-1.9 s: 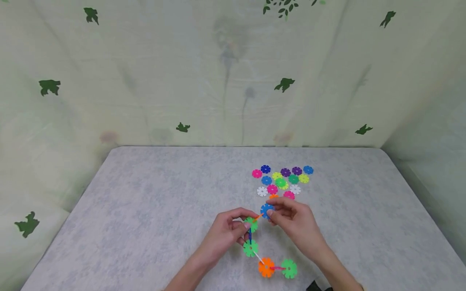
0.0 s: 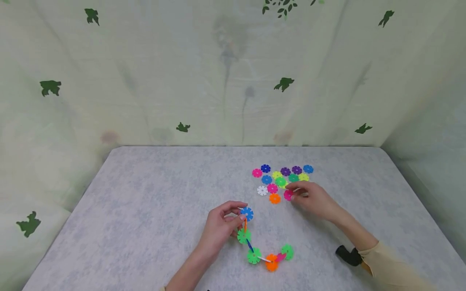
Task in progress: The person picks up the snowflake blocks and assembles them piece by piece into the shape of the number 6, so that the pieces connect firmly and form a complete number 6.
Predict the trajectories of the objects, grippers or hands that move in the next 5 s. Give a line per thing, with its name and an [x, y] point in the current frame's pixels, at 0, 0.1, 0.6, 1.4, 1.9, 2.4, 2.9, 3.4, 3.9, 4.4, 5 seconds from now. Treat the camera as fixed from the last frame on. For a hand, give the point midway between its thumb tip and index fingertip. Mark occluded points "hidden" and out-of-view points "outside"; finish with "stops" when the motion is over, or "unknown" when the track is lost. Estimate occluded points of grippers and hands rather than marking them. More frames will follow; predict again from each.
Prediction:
multicolored snowflake block chain: [254, 256] [253, 257] [253, 256] [257, 257] [260, 259] [259, 268] [257, 271] [265, 265] [265, 262] stops
blue snowflake block: [247, 214] [247, 215] [245, 215] [246, 216] [248, 216] [250, 219] [250, 223] [250, 221] stops
pink snowflake block: [288, 195] [289, 195] [289, 196] [279, 199] [264, 207] [257, 214] [257, 216] [257, 214] [255, 212] stops
left hand: [240, 211] [240, 211] [239, 212] [239, 211] [242, 212] [245, 216] stops
right hand: [282, 194] [282, 194] [282, 197] [274, 196] [260, 206] [253, 212] [252, 215] [272, 207] [290, 190] [287, 190] [286, 192]

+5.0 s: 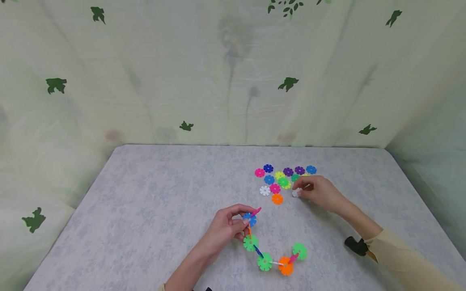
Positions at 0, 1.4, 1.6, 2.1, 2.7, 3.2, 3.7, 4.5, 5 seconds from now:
multicolored snowflake block chain: [265, 262] [263, 264] [261, 265] [260, 265] [265, 265] [263, 266] [266, 269] [270, 270] [270, 271]
blue snowflake block: [250, 219] [251, 220] [251, 222] [250, 225] [252, 226] [246, 233] [243, 237] stops
pink snowflake block: [257, 211] [259, 214] [259, 216] [258, 221] [258, 219] [250, 226] [246, 228] stops
white snowflake block: [297, 192] [269, 208] [267, 211] [266, 214] [264, 211] [256, 217] [251, 218] stops
right hand: [289, 192] [263, 205] [261, 208] [260, 212] [256, 209] [251, 216] [269, 203] stops

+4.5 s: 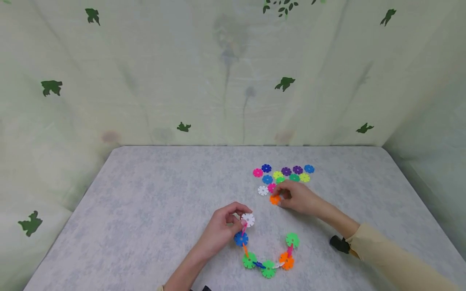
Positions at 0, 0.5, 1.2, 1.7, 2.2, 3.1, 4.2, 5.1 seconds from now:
multicolored snowflake block chain: [269, 270] [268, 270] [272, 270] [275, 274] [277, 280] [275, 278] stops
blue snowflake block: [242, 239] [241, 238] [244, 239] [247, 243] [248, 247] [246, 247] stops
orange snowflake block: [275, 200] [277, 201] [267, 207] [258, 215] [258, 218] stops
pink snowflake block: [272, 188] [272, 188] [272, 188] [272, 188] [272, 188] [272, 189] [278, 196] [268, 214]
right hand: [268, 200] [270, 202] [260, 206] [253, 214] [253, 217] [264, 189] [271, 195] [260, 211]

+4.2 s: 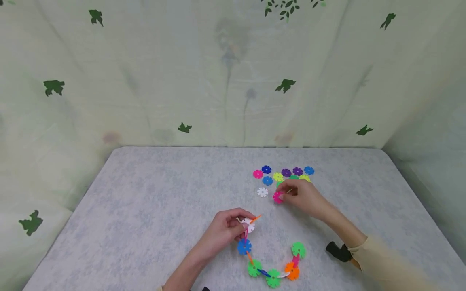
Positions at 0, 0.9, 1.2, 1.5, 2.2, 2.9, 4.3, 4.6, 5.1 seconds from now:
multicolored snowflake block chain: [273, 278] [272, 278] [271, 278] [270, 277] [273, 279] [273, 279] [286, 275] stops
blue snowflake block: [245, 247] [245, 246] [243, 246] [242, 245] [239, 253] [239, 258] [248, 263] [249, 267] [250, 268]
pink snowflake block: [245, 234] [246, 234] [245, 235] [244, 235] [240, 243] [239, 248] [245, 252] [247, 255] [247, 256]
white snowflake block: [248, 226] [250, 226] [249, 227] [248, 227] [242, 234] [240, 238] [242, 242] [244, 245] [244, 245]
orange snowflake block: [255, 220] [257, 220] [256, 222] [256, 224] [248, 226] [245, 228] [245, 231] stops
pink snowflake block: [278, 197] [268, 214] [266, 218] [264, 220] [255, 218] [251, 219] [250, 221] [251, 224] [252, 225]
green snowflake block: [282, 184] [282, 184] [282, 184] [282, 184] [282, 184] [282, 184] [280, 207] [273, 212] [261, 220]
right hand: [271, 196] [261, 211] [258, 216] [256, 217] [256, 213] [277, 184] [273, 206] [265, 212] [256, 220]

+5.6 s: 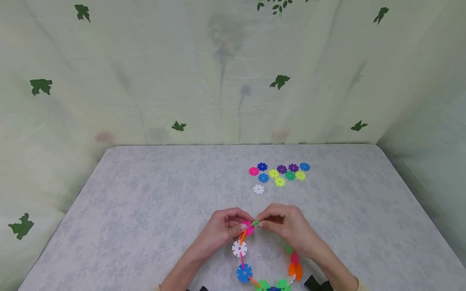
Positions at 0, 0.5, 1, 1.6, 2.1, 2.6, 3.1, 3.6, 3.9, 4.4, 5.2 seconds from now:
multicolored snowflake block chain: [284, 285] [282, 284] [281, 283] [281, 283] [281, 283] [281, 283] [281, 282] [281, 282] [286, 273] [285, 272] [282, 271]
blue snowflake block: [245, 273] [243, 269] [243, 269] [242, 268] [242, 268] [243, 267] [243, 265] [243, 266] [248, 263] [245, 263] [243, 263]
pink snowflake block: [242, 260] [240, 256] [240, 257] [239, 256] [240, 256] [240, 255] [240, 254] [240, 254] [243, 252] [241, 252] [239, 251]
white snowflake block: [258, 189] [258, 189] [258, 190] [267, 200] [269, 216] [265, 216] [265, 213] [265, 212] [263, 211] [261, 214] [260, 214]
right hand: [250, 223] [260, 199] [252, 189] [260, 198] [261, 214] [257, 213] [258, 210] [258, 209] [257, 207] [255, 212] [277, 192]

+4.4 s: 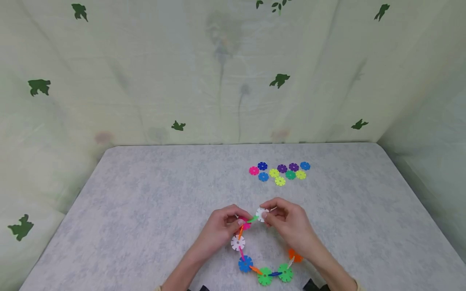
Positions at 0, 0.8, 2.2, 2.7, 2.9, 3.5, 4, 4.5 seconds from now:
blue snowflake block: [245, 264] [243, 263] [243, 263] [243, 264] [243, 264] [243, 262] [243, 263] [254, 282]
pink snowflake block: [241, 252] [240, 251] [239, 252] [239, 253] [239, 253] [239, 252] [239, 252] [247, 271]
white snowflake block: [238, 242] [236, 241] [235, 242] [236, 242] [235, 242] [235, 241] [235, 242] [241, 260]
orange snowflake block: [240, 232] [239, 231] [239, 231] [238, 231] [239, 231] [238, 231] [238, 231] [241, 249]
pink snowflake block: [245, 223] [243, 223] [242, 223] [243, 223] [243, 223] [242, 223] [242, 223] [242, 238]
green snowflake block: [253, 219] [252, 219] [251, 219] [252, 220] [251, 220] [251, 219] [250, 219] [247, 229]
white snowflake block: [261, 214] [260, 214] [260, 215] [260, 216] [260, 216] [260, 215] [259, 214] [254, 221]
blue snowflake block: [305, 166] [305, 166] [308, 170] [309, 176] [303, 186] [276, 209] [271, 211] [264, 215]
right hand: [255, 212] [278, 191] [300, 170] [300, 175] [294, 184] [267, 205] [264, 212] [257, 215]

